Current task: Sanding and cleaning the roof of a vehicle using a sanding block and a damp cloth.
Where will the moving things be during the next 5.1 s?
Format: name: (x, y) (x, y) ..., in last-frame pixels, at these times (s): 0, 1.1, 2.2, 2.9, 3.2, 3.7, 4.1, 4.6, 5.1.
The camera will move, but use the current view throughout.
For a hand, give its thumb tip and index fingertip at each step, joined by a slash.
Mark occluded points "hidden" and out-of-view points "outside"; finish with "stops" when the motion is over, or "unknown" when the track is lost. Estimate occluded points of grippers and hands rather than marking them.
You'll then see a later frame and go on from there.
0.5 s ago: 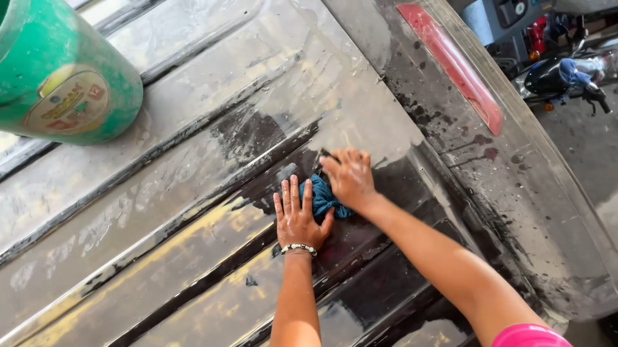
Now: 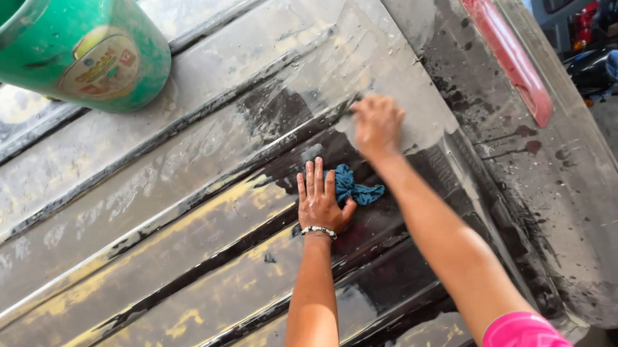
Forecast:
blue cloth: (353, 188) (353, 188) (353, 188) (353, 188) (353, 188) (353, 188) (304, 202) (353, 201) (352, 246)
black and yellow sanding block: (361, 113) (306, 182) (346, 159) (358, 199) (358, 189) (350, 209) (403, 189) (343, 218) (282, 247)
left hand: (349, 200)/(330, 171) (300, 220)/(280, 194) (299, 218)/(281, 193) (311, 210)/(283, 192) (312, 209)/(283, 190) (311, 207)/(283, 190) (303, 208)/(286, 192) (351, 207)/(357, 184) (355, 252)/(354, 234)
right hand: (354, 115)/(352, 109) (313, 179)/(310, 175) (344, 171)/(345, 161) (358, 199)/(363, 198) (360, 190)/(362, 187) (354, 207)/(361, 202) (407, 190)/(409, 180) (359, 196)/(349, 184) (289, 259)/(284, 237)

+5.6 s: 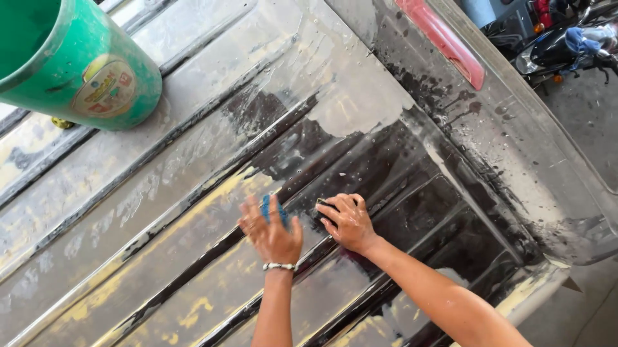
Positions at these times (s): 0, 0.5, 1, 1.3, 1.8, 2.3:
black and yellow sanding block: (325, 207) (367, 144) (340, 188) (345, 186) (343, 176) (345, 177)
left hand: (292, 217)/(271, 195) (316, 202)/(309, 181) stops
right hand: (326, 212)/(326, 198) (355, 165)/(355, 157) (343, 196)/(342, 178) (347, 197)/(346, 178) (347, 184)/(347, 166) (348, 185)/(347, 166)

